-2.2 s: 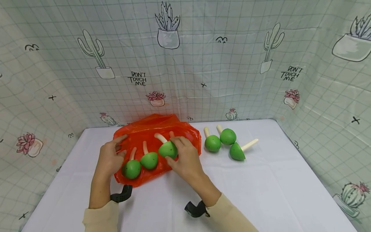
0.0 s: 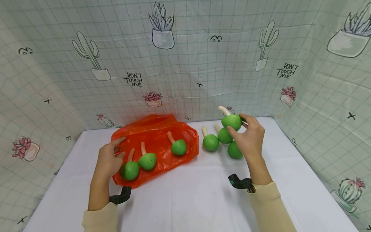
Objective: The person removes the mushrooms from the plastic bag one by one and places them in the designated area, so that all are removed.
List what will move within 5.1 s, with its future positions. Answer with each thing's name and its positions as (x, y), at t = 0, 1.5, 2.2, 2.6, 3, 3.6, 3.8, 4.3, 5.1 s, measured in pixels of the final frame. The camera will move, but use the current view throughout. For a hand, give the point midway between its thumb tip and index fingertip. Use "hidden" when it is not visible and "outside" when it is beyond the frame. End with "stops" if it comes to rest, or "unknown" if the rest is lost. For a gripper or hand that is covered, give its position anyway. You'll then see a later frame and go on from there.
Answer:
green toy mushroom with white stem: (231, 121) (240, 129) (241, 133) (240, 134) (239, 135) stops
right hand: (235, 121) (245, 130) (246, 133) (246, 134) (245, 135) (245, 132) (245, 130) (240, 125) (217, 121)

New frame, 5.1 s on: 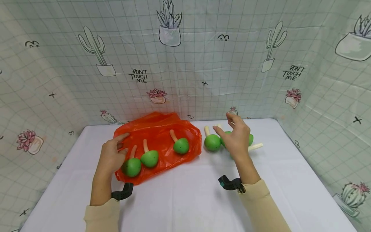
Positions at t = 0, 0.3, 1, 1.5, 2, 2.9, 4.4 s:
green toy mushroom with white stem: (150, 157) (150, 157) (150, 157) (150, 157) (150, 157) (149, 156) (155, 150)
right hand: (221, 121) (208, 122) (177, 133) (163, 142) (155, 152) (153, 157) (160, 148)

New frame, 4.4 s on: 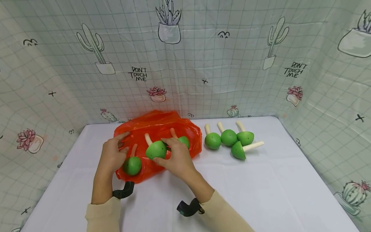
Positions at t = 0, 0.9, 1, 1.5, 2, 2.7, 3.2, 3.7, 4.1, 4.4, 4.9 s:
green toy mushroom with white stem: (155, 149) (165, 143) (168, 141) (192, 125) (218, 117) (237, 117) (248, 121) (259, 127) (263, 130) (263, 132) (266, 135)
right hand: (160, 147) (170, 142) (173, 140) (198, 125) (223, 118) (242, 117) (253, 121) (263, 126) (267, 129) (268, 131) (271, 135)

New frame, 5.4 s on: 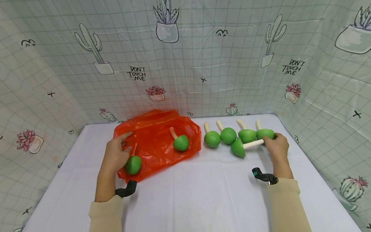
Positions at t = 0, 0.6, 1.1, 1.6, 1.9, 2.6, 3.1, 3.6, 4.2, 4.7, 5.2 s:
green toy mushroom with white stem: (133, 164) (133, 164) (133, 164) (133, 164) (133, 164) (133, 164) (133, 164) (133, 162) (134, 161) (138, 159) (148, 156)
right hand: (271, 135) (273, 130) (255, 119) (219, 118) (195, 123) (151, 147) (138, 159) (135, 164) (137, 162) (143, 159) (153, 156)

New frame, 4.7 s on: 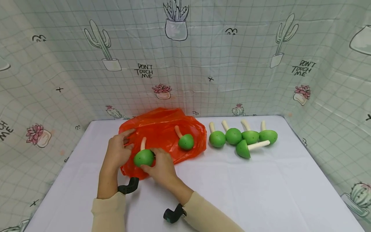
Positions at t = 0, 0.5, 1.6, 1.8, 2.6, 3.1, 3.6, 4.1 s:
green toy mushroom with white stem: (144, 157) (154, 154) (185, 140) (198, 133) (216, 146) (215, 154) stops
right hand: (148, 157) (159, 155) (191, 140) (203, 133) (220, 145) (220, 154) stops

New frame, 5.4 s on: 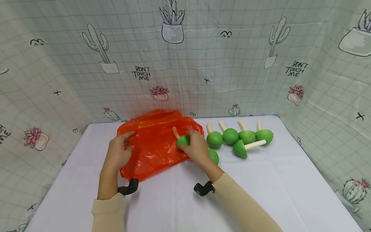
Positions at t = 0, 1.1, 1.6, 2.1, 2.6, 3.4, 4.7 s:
green toy mushroom with white stem: (182, 140) (181, 141) (179, 142) (179, 142) (191, 145) (224, 148) (246, 165)
right hand: (184, 137) (183, 142) (181, 142) (181, 141) (193, 143) (226, 147) (248, 162)

